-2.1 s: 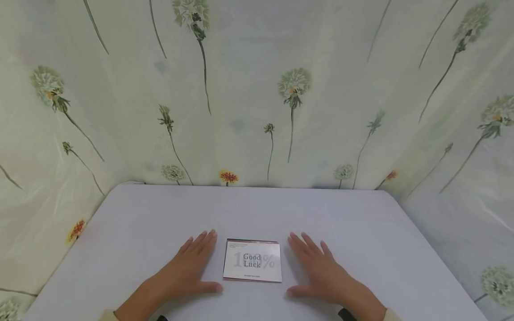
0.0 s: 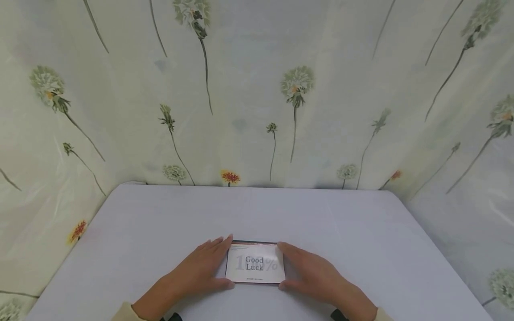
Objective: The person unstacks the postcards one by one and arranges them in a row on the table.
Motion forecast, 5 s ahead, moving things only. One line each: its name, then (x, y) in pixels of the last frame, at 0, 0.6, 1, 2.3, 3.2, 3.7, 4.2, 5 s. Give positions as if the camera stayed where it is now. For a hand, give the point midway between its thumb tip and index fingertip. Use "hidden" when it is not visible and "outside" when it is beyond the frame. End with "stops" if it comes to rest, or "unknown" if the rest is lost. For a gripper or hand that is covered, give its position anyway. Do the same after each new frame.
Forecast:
white "Good Luck" postcard: (255, 263) (254, 260) (255, 259) (254, 240) (254, 220) (255, 212) (254, 208) (252, 208)
right hand: (290, 260) (288, 256) (289, 256) (287, 239) (284, 220) (284, 211) (280, 206) (279, 206)

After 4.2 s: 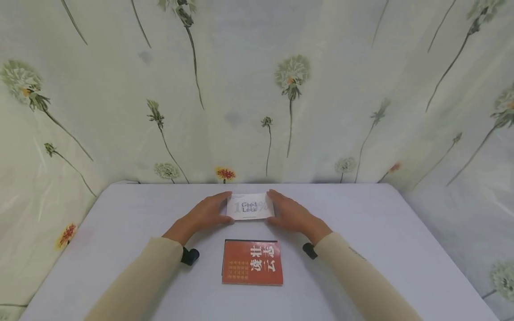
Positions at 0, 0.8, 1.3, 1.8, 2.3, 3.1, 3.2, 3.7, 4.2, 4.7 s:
left hand: (243, 205) (242, 204) (240, 205) (233, 211) (229, 218) (239, 235) (240, 238) (246, 248) (247, 258) (247, 258)
right hand: (277, 203) (276, 203) (278, 204) (282, 210) (286, 218) (286, 235) (285, 238) (282, 253) (279, 260) unknown

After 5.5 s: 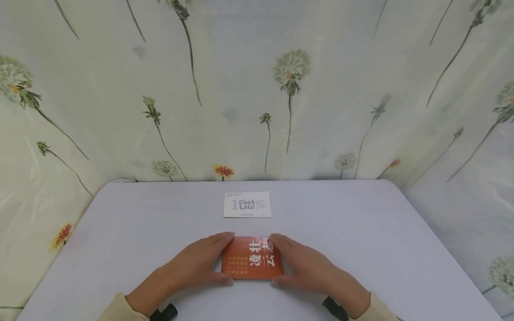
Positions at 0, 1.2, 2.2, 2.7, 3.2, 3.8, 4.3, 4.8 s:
orange postcard with white characters: (251, 257) (242, 248) (231, 238) (226, 234) (223, 231) (219, 226) (217, 224) (213, 220)
left hand: (246, 253) (235, 245) (225, 237) (221, 234) unknown
right hand: (280, 255) (269, 245) (258, 235) (255, 232) (250, 229) (246, 224) (243, 221) (239, 217)

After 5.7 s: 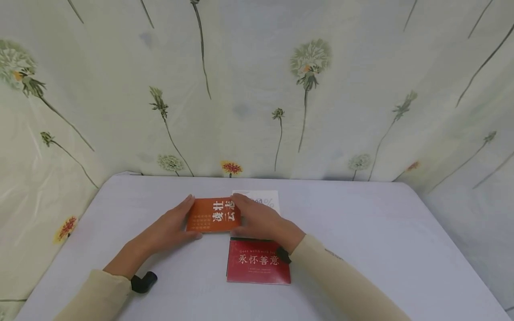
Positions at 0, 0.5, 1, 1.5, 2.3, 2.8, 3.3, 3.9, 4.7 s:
orange postcard with white characters: (214, 215) (211, 210) (208, 206) (204, 201) stops
left hand: (210, 214) (207, 209) (205, 205) (203, 199) stops
right hand: (242, 213) (239, 208) (235, 203) (231, 199) (229, 198) (229, 199) (229, 200) (229, 199) (238, 212)

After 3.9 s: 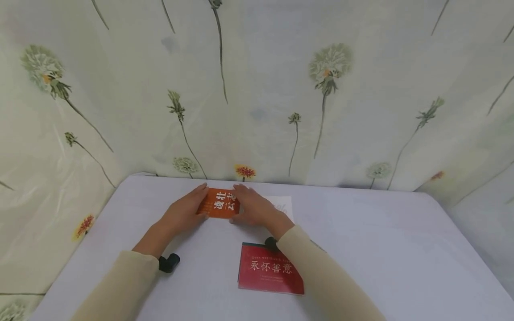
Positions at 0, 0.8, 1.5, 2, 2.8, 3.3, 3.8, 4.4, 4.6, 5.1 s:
left hand: (220, 201) (238, 216) (253, 243) (256, 260) (259, 263) (259, 262) (260, 263) (259, 258) stops
right hand: (242, 203) (251, 216) (270, 244) (297, 265) (304, 268) stops

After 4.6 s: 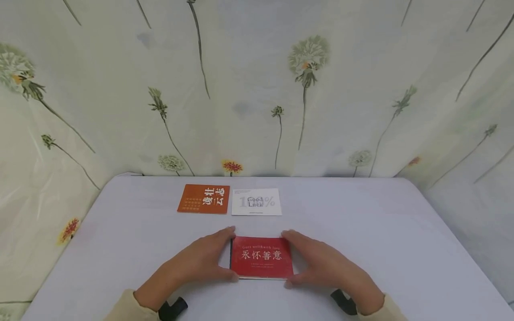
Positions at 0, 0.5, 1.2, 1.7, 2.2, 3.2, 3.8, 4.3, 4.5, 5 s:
red postcard with pale characters: (262, 257) (262, 255) (264, 256) (264, 255) (270, 249) (302, 231) (316, 214) (317, 203) stops
left hand: (248, 249) (249, 248) (250, 250) (250, 251) (255, 248) (285, 234) (301, 217) (303, 206) (304, 202) unknown
right hand: (292, 254) (292, 253) (294, 252) (294, 252) (300, 245) (325, 228) (336, 211) (336, 202) (336, 199) (335, 198)

